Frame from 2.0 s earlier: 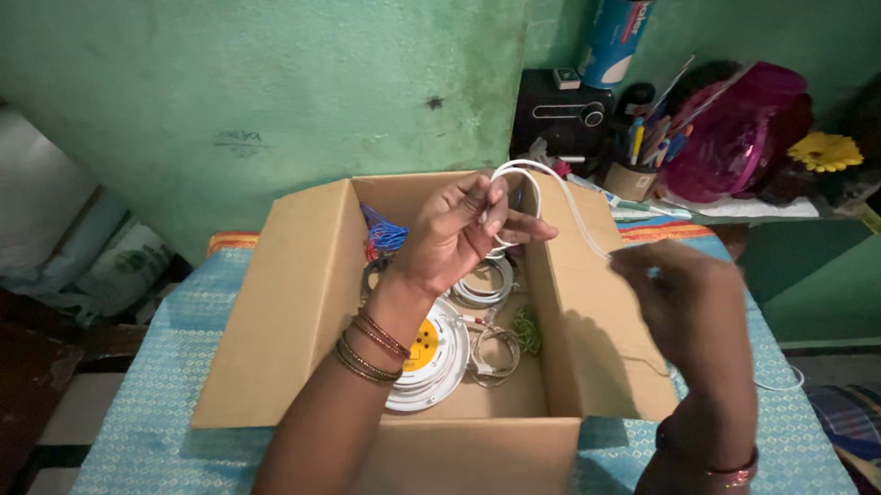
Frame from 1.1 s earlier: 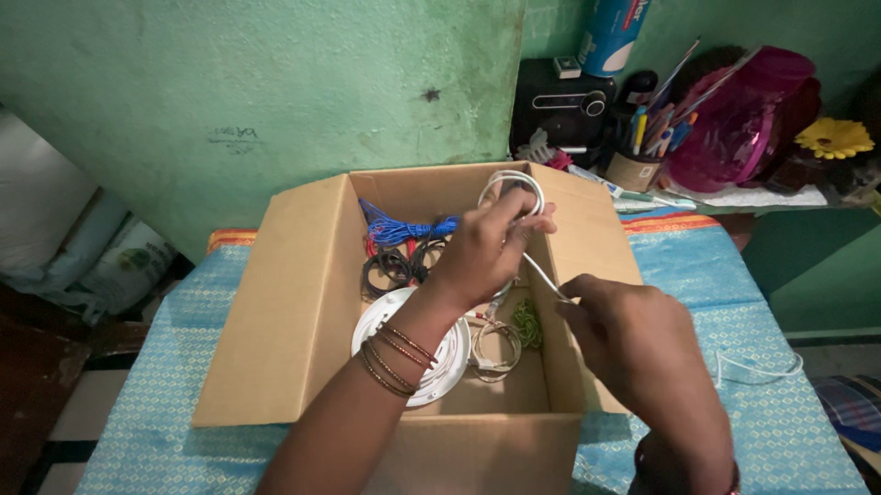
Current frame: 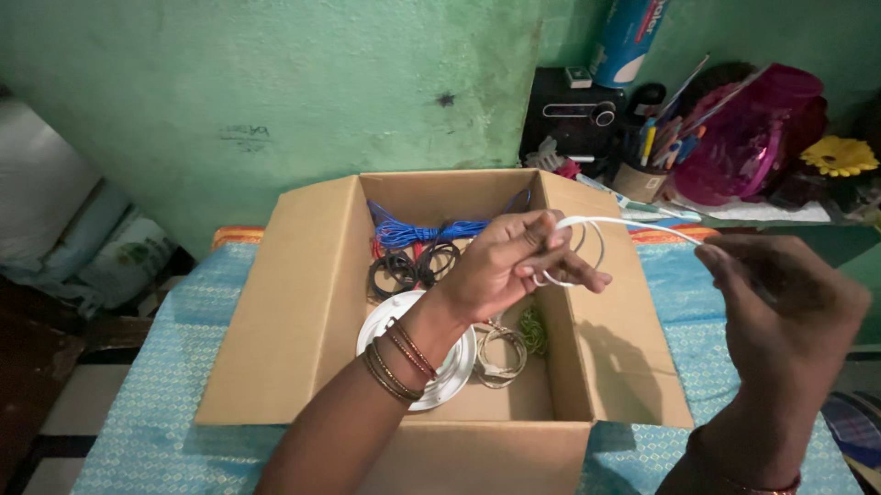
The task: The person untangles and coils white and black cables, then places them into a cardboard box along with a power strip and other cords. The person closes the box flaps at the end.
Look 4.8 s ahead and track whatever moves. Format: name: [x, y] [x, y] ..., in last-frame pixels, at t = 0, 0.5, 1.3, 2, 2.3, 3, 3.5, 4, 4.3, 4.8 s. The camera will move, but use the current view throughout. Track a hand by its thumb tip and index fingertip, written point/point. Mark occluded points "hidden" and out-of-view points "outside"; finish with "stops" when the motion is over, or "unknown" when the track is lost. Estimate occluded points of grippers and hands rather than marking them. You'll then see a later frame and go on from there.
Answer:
white USB cable: [571, 249] [518, 194] [522, 201] [580, 270] [572, 246] [519, 195] [513, 187] [546, 204] [562, 217] [584, 244]
left hand: [552, 225]/[546, 249] [485, 172]/[512, 183] [552, 218]/[554, 214] [598, 293]/[596, 281] [556, 229]/[547, 267] [475, 170]/[517, 174] [539, 202]/[550, 178] [568, 242]/[577, 228] [583, 252]/[586, 247] [601, 299]/[596, 284]
right hand: [705, 252]/[721, 239] [566, 282]/[569, 257] [599, 312]/[608, 301] [729, 261]/[751, 267] [712, 267]/[736, 259] [570, 303]/[568, 293] [558, 323]/[549, 297] [638, 293]/[650, 290] [670, 284]/[683, 283] [710, 283]/[731, 276]

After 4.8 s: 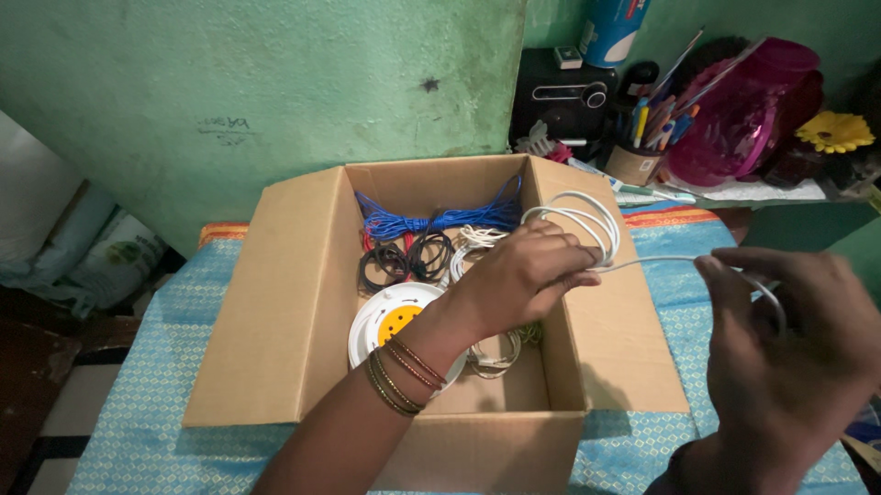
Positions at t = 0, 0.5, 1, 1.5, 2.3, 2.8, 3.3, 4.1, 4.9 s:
white USB cable: [575, 231] [573, 237] [537, 200] [532, 179] [570, 265] [592, 262] [576, 333] [568, 266] [551, 238]
left hand: [594, 287]/[589, 271] [571, 249]/[569, 249] [480, 167]/[495, 195] [479, 160]/[502, 179] [551, 227]/[541, 270] [541, 233]/[574, 269] [580, 302]/[572, 319] [552, 229]/[566, 245] [544, 202]/[552, 213]
right hand: [707, 268]/[728, 261] [695, 260]/[710, 241] [587, 269]/[590, 243] [559, 263]/[577, 217] [588, 261]/[599, 238] [628, 244]/[613, 263] [593, 300]/[586, 308] [609, 273]/[612, 259] [576, 257]/[567, 226]

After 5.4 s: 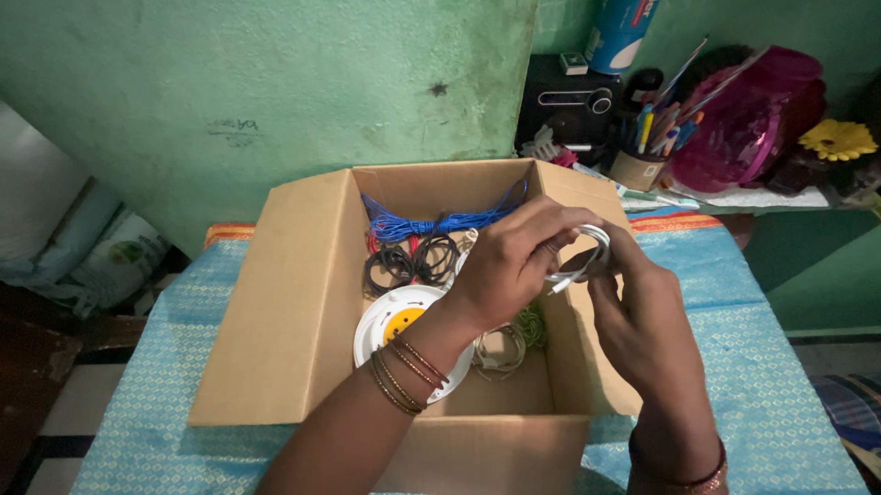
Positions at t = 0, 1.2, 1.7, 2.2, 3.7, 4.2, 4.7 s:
white USB cable: [578, 254] [560, 262] [591, 278] [561, 269] [562, 286] [573, 282] [571, 277]
left hand: [561, 235]/[592, 218] [550, 245]/[591, 215] [594, 276]/[600, 251] [562, 224]/[566, 224] [573, 236]/[577, 258] [590, 270]/[583, 245] [574, 246]/[560, 249]
right hand: [593, 266]/[588, 221] [578, 258]/[579, 241] [613, 254]/[629, 246] [581, 264]/[591, 251] [591, 262]/[588, 242] [595, 244]/[601, 253] [578, 257]/[577, 255]

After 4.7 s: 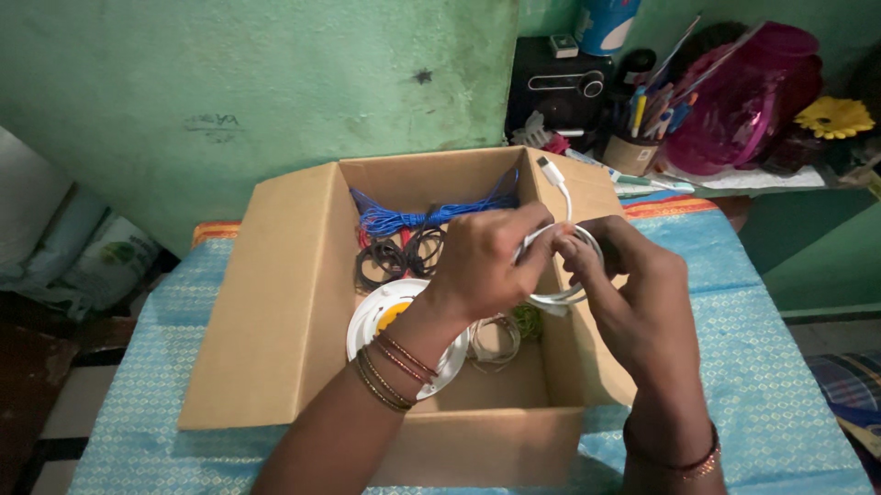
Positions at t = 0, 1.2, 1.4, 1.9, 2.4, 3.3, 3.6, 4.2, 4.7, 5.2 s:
white USB cable: [562, 264] [566, 234] [562, 243] [556, 267] [582, 251] [555, 280] [551, 291] [563, 299] [560, 286] [560, 259]
left hand: [564, 232]/[550, 235] [539, 204]/[564, 202] [539, 191]/[554, 228] [549, 219]/[544, 271] [569, 222]/[568, 233] [564, 229]/[560, 252] [564, 228]/[554, 261] [558, 267]/[570, 245] [567, 241]/[559, 266] [555, 221]/[549, 225]
right hand: [568, 243]/[567, 240] [576, 233]/[579, 236] [576, 244]/[584, 244] [590, 256]/[564, 210] [587, 233]/[592, 219] [538, 276]/[582, 235] [572, 247]/[578, 241] [574, 239]/[592, 242] [587, 240]/[590, 215] [562, 237]/[586, 248]

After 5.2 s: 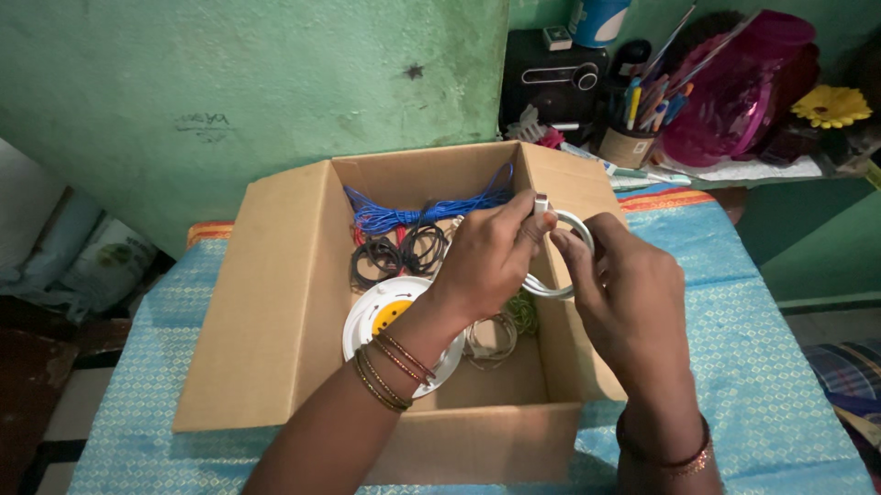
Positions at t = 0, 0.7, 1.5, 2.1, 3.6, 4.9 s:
white USB cable: [556, 254] [555, 247] [560, 242] [568, 232] [547, 212] [624, 188]
left hand: [550, 215]/[544, 220] [543, 208]/[528, 217] [543, 209]/[560, 223] [546, 207]/[555, 244] [514, 188]/[521, 213] [513, 184]/[510, 169]
right hand: [558, 232]/[582, 242] [560, 232]/[585, 230] [581, 262]/[580, 210] [594, 224]/[582, 199] [611, 198]/[587, 182] [665, 189]/[657, 177]

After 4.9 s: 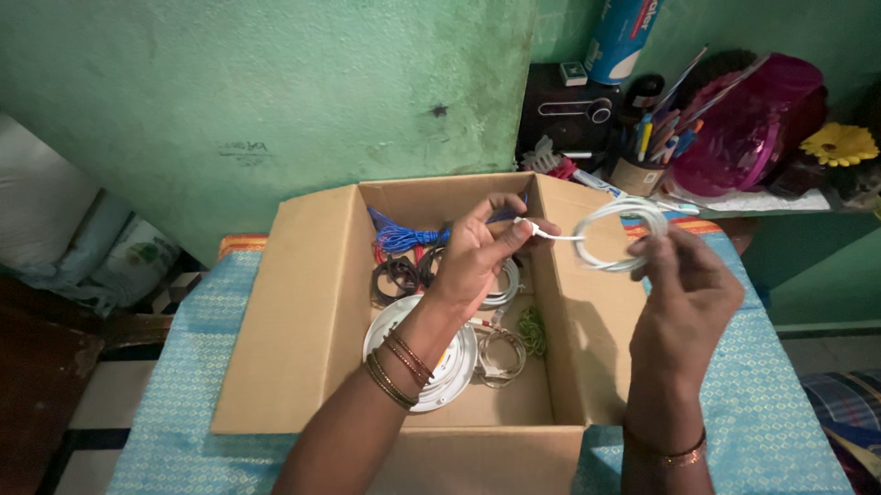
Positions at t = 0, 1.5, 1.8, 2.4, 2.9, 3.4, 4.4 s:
white USB cable: [619, 234] [578, 263] [571, 260] [543, 306] [520, 395] [511, 400] [511, 400]
left hand: [521, 226]/[519, 212] [549, 270]/[567, 260] [559, 251]/[547, 244] [532, 292]/[534, 293] [510, 357]/[511, 355] [485, 345]/[488, 343] [407, 258]/[403, 257]
right hand: [656, 238]/[650, 226] [604, 249]/[601, 238] [602, 251]/[597, 240] [583, 301]/[585, 296] [617, 277]/[618, 280] [575, 288]/[577, 287] [554, 297]/[557, 298]

